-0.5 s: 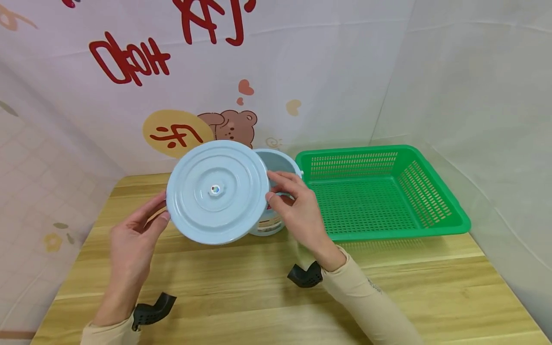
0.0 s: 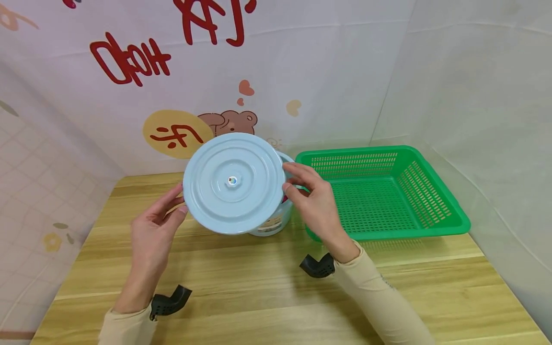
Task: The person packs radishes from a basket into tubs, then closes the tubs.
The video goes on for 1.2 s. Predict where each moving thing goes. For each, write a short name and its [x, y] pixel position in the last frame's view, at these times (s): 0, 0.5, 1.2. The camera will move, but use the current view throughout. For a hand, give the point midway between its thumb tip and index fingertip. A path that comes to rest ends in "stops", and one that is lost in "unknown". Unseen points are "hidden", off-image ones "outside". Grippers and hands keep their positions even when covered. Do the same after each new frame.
light blue round plastic lid: [234, 183] [248, 177] [256, 176]
left hand: [183, 196] [199, 191] [211, 188]
right hand: [284, 176] [295, 169] [300, 168]

